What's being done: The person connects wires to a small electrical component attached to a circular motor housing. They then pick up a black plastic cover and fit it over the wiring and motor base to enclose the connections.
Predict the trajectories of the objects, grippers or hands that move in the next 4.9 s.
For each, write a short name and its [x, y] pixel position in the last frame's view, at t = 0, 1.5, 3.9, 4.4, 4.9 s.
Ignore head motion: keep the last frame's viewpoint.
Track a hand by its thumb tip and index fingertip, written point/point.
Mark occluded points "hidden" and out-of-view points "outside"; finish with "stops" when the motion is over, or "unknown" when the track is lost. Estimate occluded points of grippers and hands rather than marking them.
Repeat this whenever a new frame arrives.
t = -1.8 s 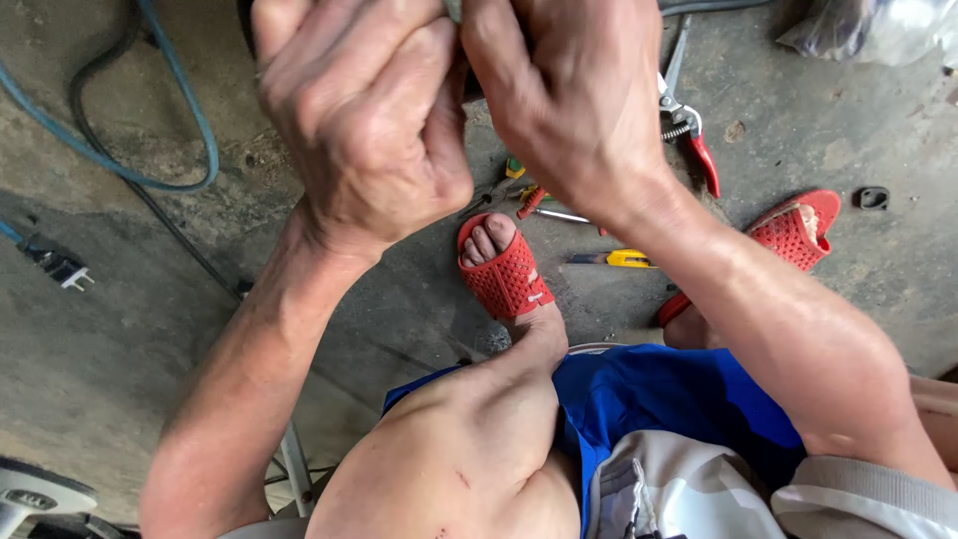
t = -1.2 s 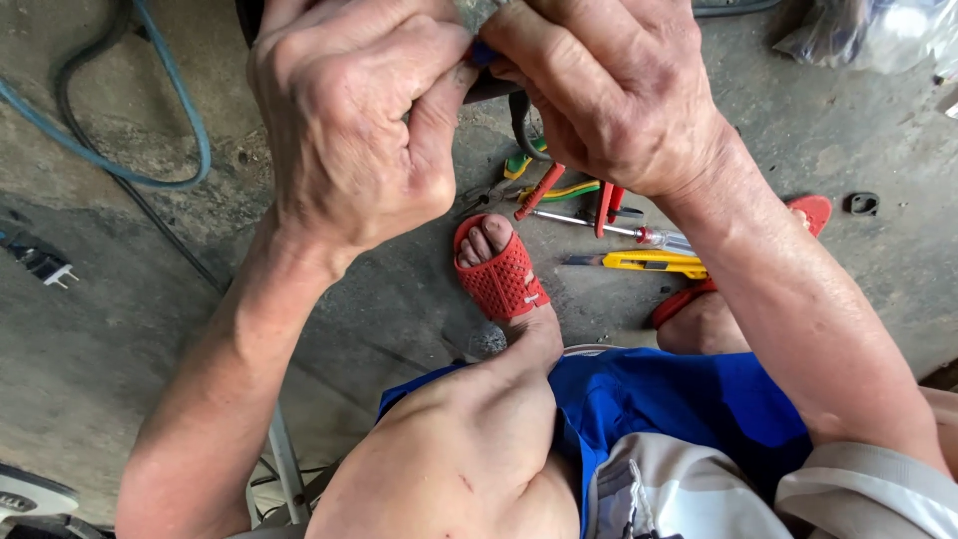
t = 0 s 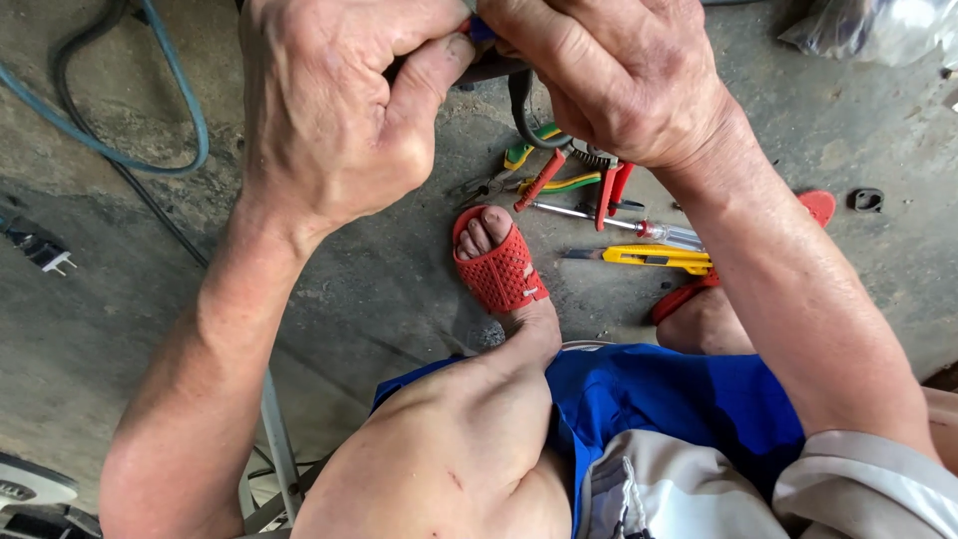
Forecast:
left hand: [461, 40]/[400, 91] [471, 48]/[493, 66] [465, 37]/[451, 72] unknown
right hand: [539, 28]/[494, 2] [506, 18]/outside [503, 7]/[520, 17] [533, 7]/[531, 31] [515, 15]/[583, 58]

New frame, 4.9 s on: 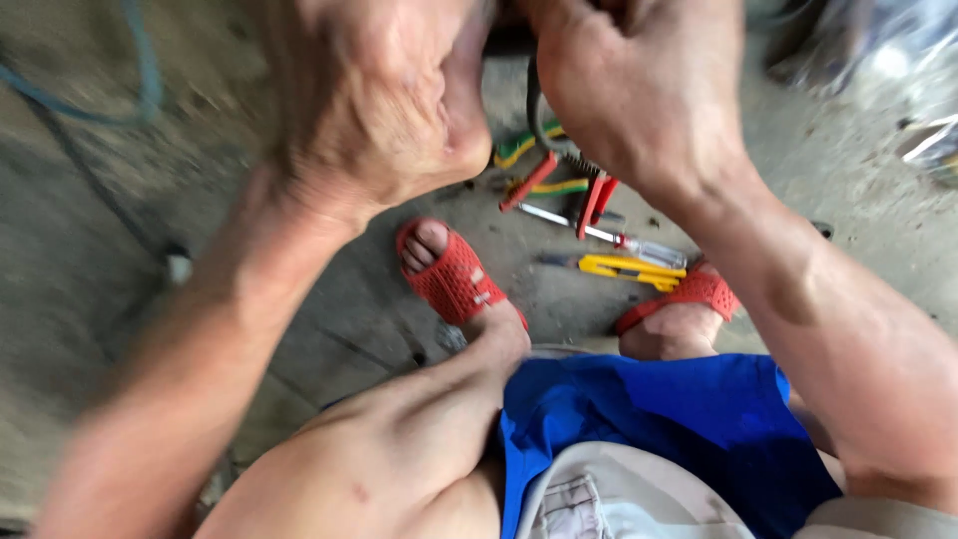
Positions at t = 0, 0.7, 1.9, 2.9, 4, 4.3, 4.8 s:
red and white wires with blue connector cap: outside outside outside outside outside outside [498, 18]
left hand: [473, 21]/[467, 56] [489, 73]/outside outside outside outside outside outside
right hand: outside/[624, 34] [606, 32]/outside [575, 18]/outside outside [527, 6]/outside outside [566, 66]/outside

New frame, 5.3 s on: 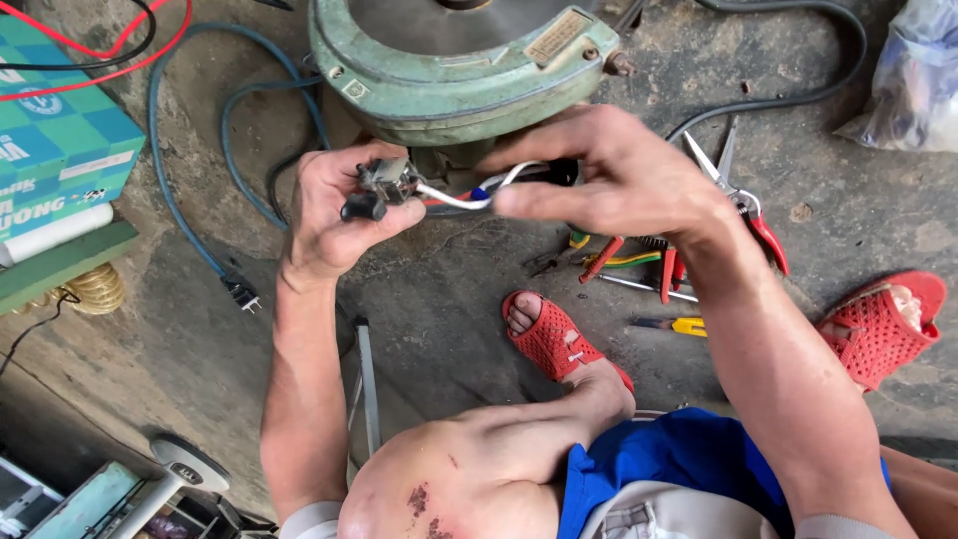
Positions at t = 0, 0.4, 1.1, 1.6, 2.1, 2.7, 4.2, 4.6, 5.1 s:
grey trigger switch with black lever: [386, 183] [378, 184] [423, 205] [422, 192] [434, 205] [432, 192] [360, 179] [380, 188] [374, 186]
red and white wires with blue connector cap: [482, 195] [479, 202] [487, 206] [488, 205] [491, 209] [509, 208] [473, 217] [449, 214] [448, 218]
left hand: [419, 206]/[412, 177] [420, 205]/[403, 179] [458, 215]/[488, 169] [488, 203]/[490, 181] [503, 213]/[496, 195] [493, 189]/[484, 203] [401, 183]/[373, 172] [421, 180]/[381, 185] [399, 212]/[381, 168]
right hand: [502, 211]/[478, 169] [511, 220]/[486, 180] [565, 169]/[545, 144] [557, 187]/[548, 153] [535, 200]/[545, 165] [542, 203]/[518, 165] [502, 187]/[510, 193] [450, 232]/[445, 193] [461, 232]/[445, 207]

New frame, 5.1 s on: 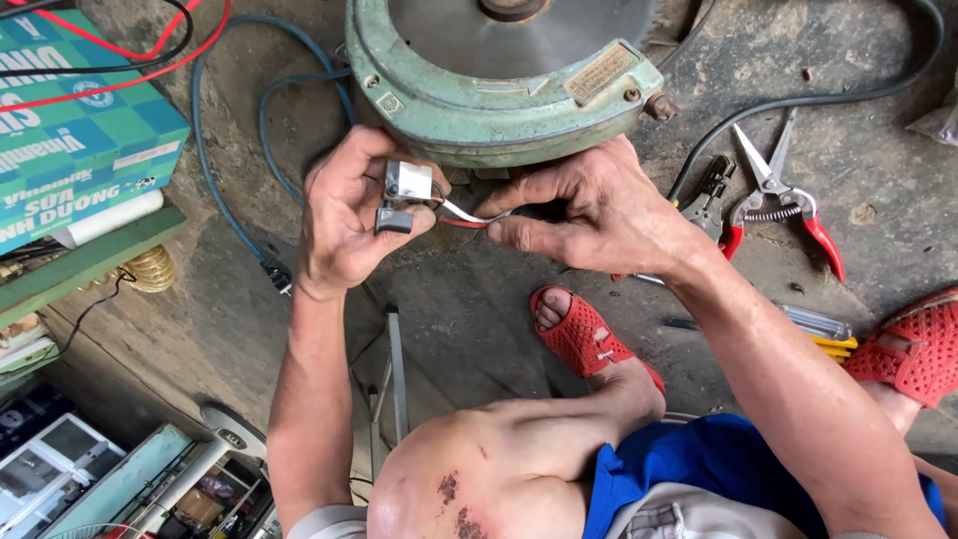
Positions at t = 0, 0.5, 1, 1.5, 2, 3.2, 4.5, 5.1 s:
grey trigger switch with black lever: [406, 189] [404, 177] [416, 184] [430, 192] [438, 193] [448, 175] stops
red and white wires with blue connector cap: [479, 220] [507, 229] stops
left hand: [430, 215]/[412, 170] [410, 200]/[414, 179] [427, 187]/[413, 187] [418, 173]/[405, 189] [409, 167]/[410, 195] [421, 141]/[425, 102] [413, 154]/[425, 147] [412, 205]/[418, 173]
right hand: [492, 238]/[476, 211] [497, 218]/[484, 203] [478, 178]/[466, 149] [478, 173]/[470, 139] [493, 168]/[472, 156] [508, 173]/[500, 175] [492, 175]/[464, 177] [509, 173]/[491, 188]

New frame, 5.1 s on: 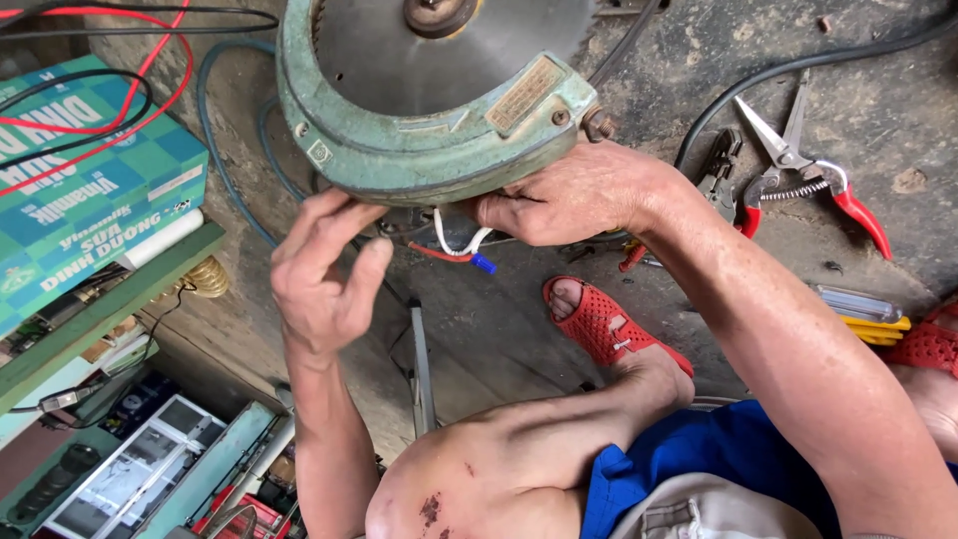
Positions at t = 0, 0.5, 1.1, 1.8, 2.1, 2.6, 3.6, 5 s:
left hand: [379, 238]/[381, 204] [381, 221]/[384, 204] [376, 219]/[369, 190] [383, 221]/[385, 176] [390, 225]/[383, 203] [395, 222]/[381, 199] [404, 228]/[387, 213] [375, 212]/[384, 195]
right hand: [468, 196]/[461, 207] [458, 202]/[458, 207] [445, 209]/[449, 203] [502, 264]/[483, 221] [505, 271]/[509, 244] [507, 296]/[460, 226] [500, 252]/[483, 235] [512, 250]/[484, 213]

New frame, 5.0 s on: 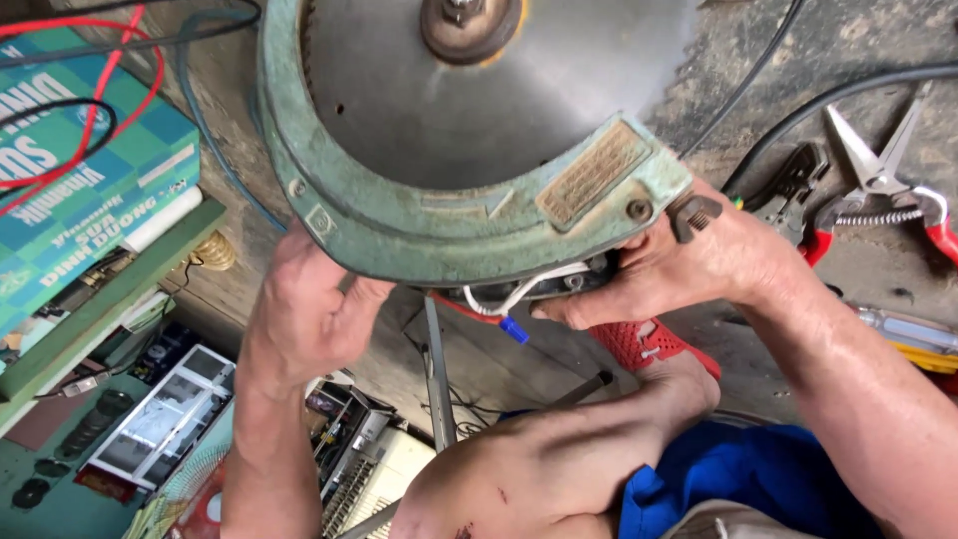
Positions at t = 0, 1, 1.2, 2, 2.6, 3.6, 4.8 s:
left hand: [385, 262]/[393, 232] [391, 224]/[328, 270] [396, 241]/[375, 246] [396, 272]/[385, 272] [402, 243]/[401, 246] [466, 303]/[408, 258] [440, 323]/[427, 298]
right hand: [545, 304]/[512, 258] [545, 305]/[518, 253] [543, 312]/[528, 265] [518, 320]/[513, 296] [511, 290]/[479, 247] [519, 267]/[494, 251] [507, 278]/[490, 255]

